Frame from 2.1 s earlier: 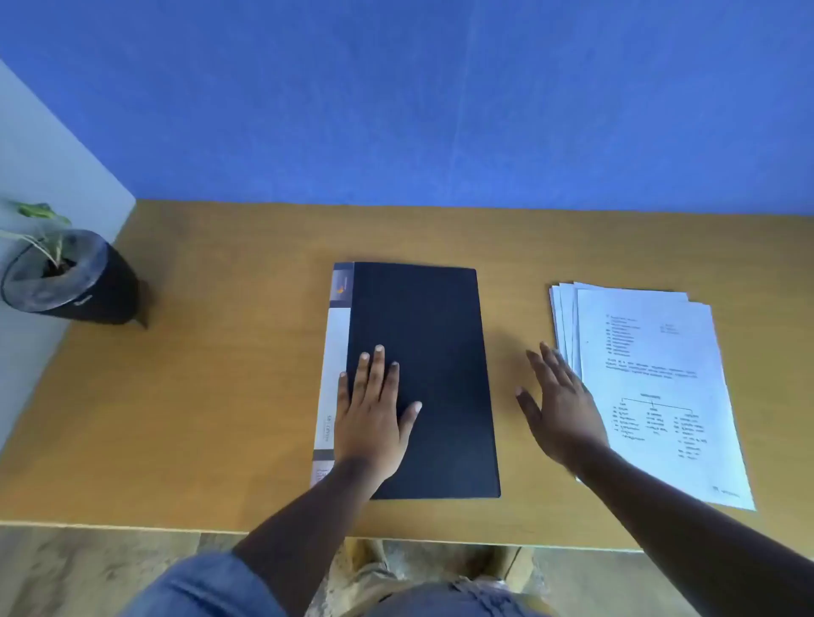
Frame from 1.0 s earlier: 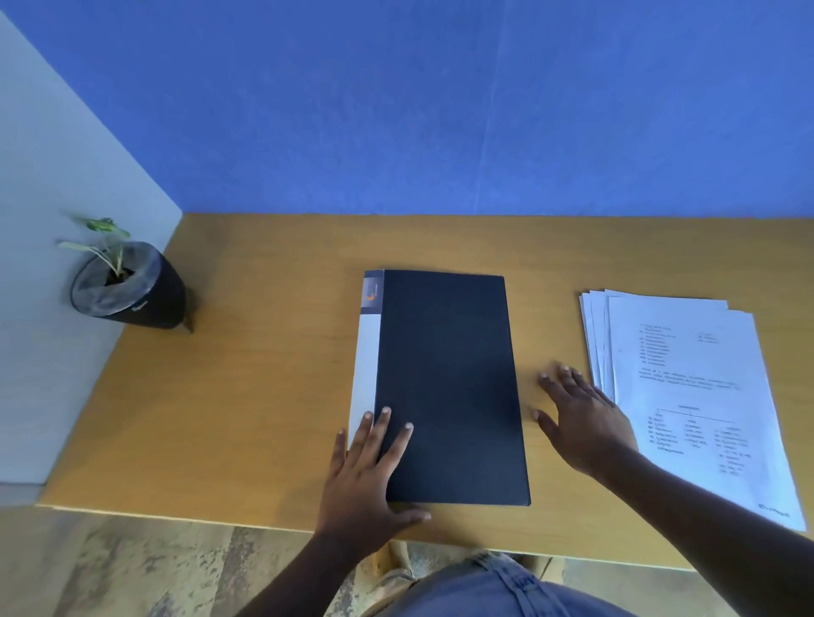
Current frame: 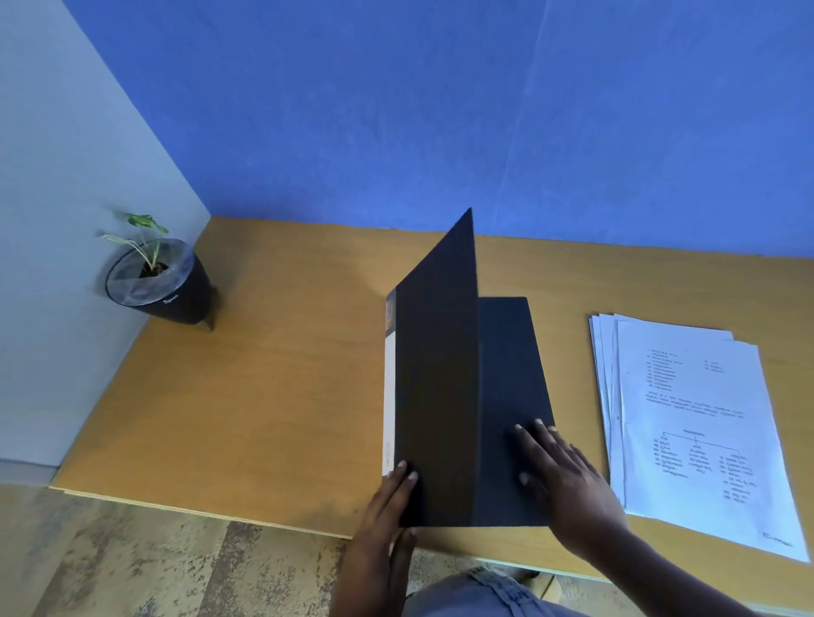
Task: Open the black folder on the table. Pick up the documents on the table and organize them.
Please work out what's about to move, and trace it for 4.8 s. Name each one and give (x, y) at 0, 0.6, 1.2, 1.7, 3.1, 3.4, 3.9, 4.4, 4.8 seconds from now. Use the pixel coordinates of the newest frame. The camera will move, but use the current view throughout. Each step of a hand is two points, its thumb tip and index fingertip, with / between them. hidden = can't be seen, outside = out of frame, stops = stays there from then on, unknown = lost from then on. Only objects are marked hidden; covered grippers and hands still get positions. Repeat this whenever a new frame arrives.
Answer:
black folder: (458, 405) (395, 417) (403, 419) stops
left hand: (414, 517)/(411, 464) (310, 505)/(319, 496) (322, 509)/(344, 549) (423, 429)/(417, 433) (418, 400)/(419, 403) (416, 371)/(423, 375) (416, 345)/(422, 356) (426, 329)/(419, 335) (566, 404)/(560, 387)
right hand: (523, 469)/(520, 423) (526, 488)/(524, 447) (538, 486)/(543, 438) (525, 481)/(539, 433) (511, 484)/(537, 428) (514, 481)/(539, 426) (524, 533)/(546, 484) (544, 477)/(562, 424) (722, 464)/(758, 445)

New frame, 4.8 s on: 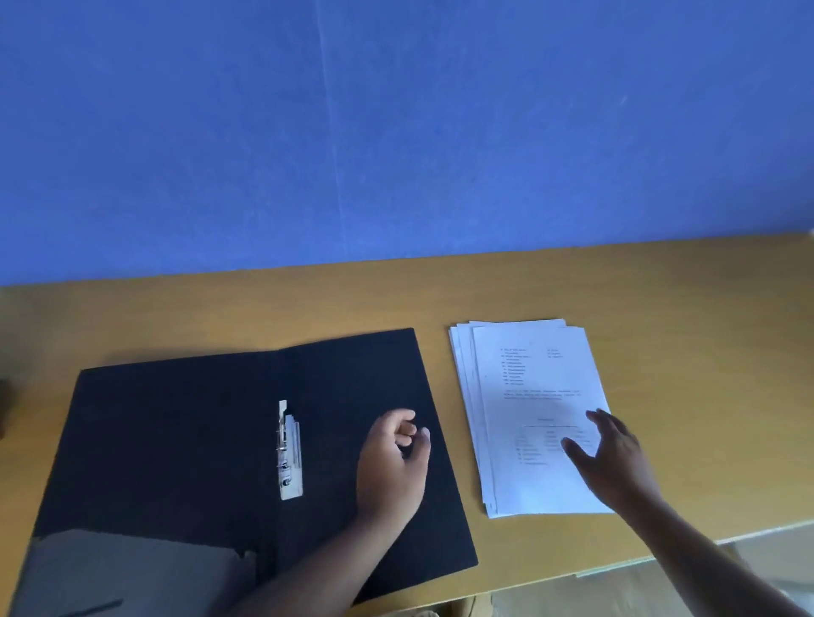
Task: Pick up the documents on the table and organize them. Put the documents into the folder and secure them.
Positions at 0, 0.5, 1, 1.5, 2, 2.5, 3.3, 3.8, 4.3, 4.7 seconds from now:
stack of printed papers: (534, 415) (531, 411) (528, 411) (533, 411) (499, 428) (382, 368) (349, 442) (353, 425) (385, 445) (377, 455)
left hand: (422, 429)/(415, 413) (494, 425)/(473, 431) (492, 413)/(481, 415) (498, 399)/(492, 397) (440, 409)/(453, 396) (324, 402)/(336, 386) (237, 387)/(296, 370) (303, 404)/(287, 439) (313, 476)/(323, 478) (316, 515)/(313, 516)
right hand: (566, 445)/(591, 418) (569, 432)/(590, 421) (574, 432)/(580, 428) (571, 432)/(578, 427) (553, 429)/(534, 414) (414, 394)/(411, 382) (417, 419)/(401, 390) (408, 431)/(400, 403) (455, 424)/(440, 412) (440, 439)/(426, 427)

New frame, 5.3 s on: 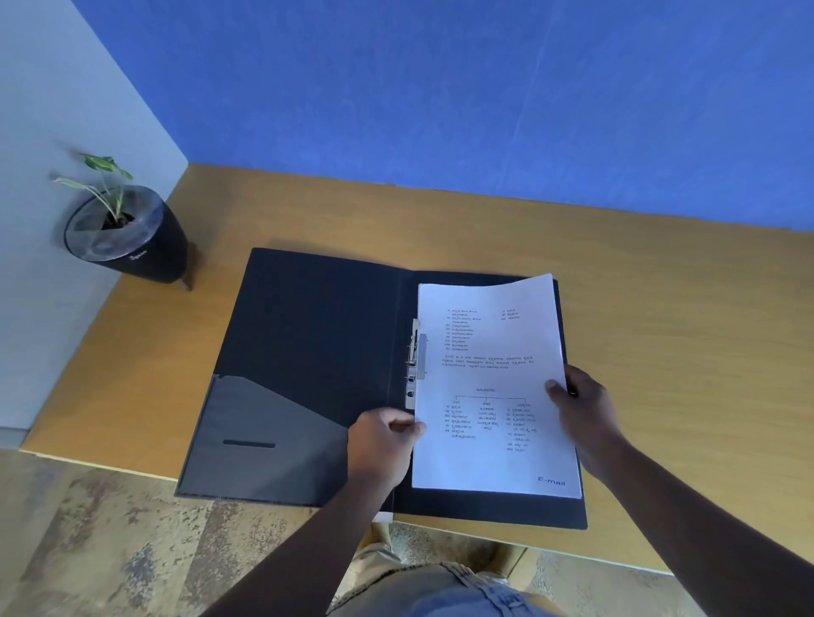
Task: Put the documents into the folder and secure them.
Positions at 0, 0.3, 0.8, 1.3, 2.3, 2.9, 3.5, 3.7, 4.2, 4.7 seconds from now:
left hand: (424, 423)/(419, 422) (421, 424)/(414, 425) (491, 430)/(472, 410) (543, 502)/(561, 459) (489, 498)/(503, 440) (467, 487)/(466, 434) (544, 496)/(556, 459) (549, 491)/(553, 457) (561, 495)/(571, 445) (406, 329)/(400, 317)
right hand: (551, 382)/(540, 373) (547, 385)/(559, 373) (573, 345)/(566, 338) (556, 309)/(526, 280) (493, 287)/(476, 271) (473, 293)/(446, 265) (546, 304)/(519, 281) (558, 309)/(549, 280) (563, 331)/(552, 322) (563, 405)/(553, 385)

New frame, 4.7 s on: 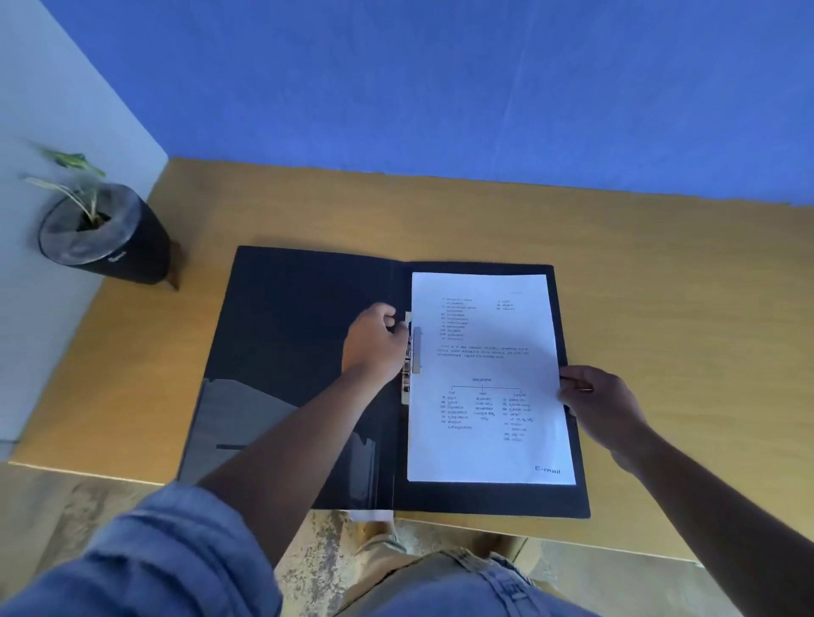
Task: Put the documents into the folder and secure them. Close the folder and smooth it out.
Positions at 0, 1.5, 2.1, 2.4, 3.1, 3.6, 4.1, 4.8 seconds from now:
black folder: (388, 382) (388, 382) (388, 382) (388, 382) (388, 382) (388, 382) (387, 389) (474, 399)
stack of printed papers: (486, 373) (490, 374) (489, 375) (488, 375) (489, 375) (489, 380) (490, 382) (517, 393)
left hand: (400, 322)/(394, 310) (417, 387)/(380, 381) (414, 401)/(385, 391) (413, 403)/(386, 391) (404, 399)/(382, 401) (273, 348)/(254, 335) (180, 353)/(175, 344) (453, 320)/(441, 303)
right hand: (563, 394)/(553, 374) (567, 407)/(556, 377) (564, 406)/(557, 377) (563, 406)/(557, 376) (563, 405)/(556, 375) (562, 408)/(556, 378) (564, 411)/(556, 381) (552, 387)/(540, 377)

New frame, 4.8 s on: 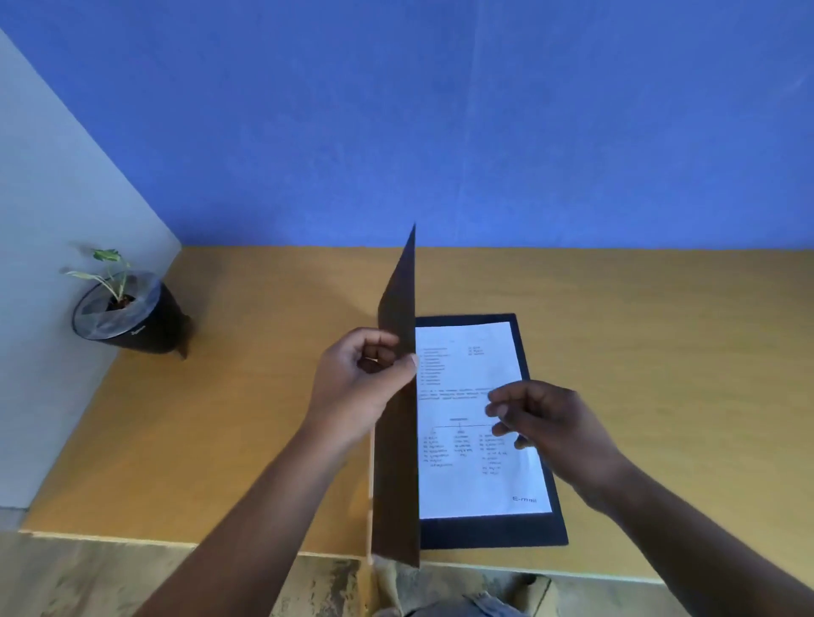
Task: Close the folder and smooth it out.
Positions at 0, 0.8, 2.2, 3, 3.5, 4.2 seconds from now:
black folder: (439, 426) (470, 428) (473, 404) (381, 335) (372, 338) (368, 333)
left hand: (413, 359)/(403, 345) (408, 416)/(387, 423) (418, 383)/(422, 395) (331, 327)/(322, 336) (322, 343)/(305, 336) (349, 383)/(325, 365)
right hand: (501, 410)/(491, 402) (553, 461)/(550, 437) (557, 414)/(550, 405) (449, 321)/(438, 320) (442, 344)/(429, 340) (427, 378)/(434, 342)

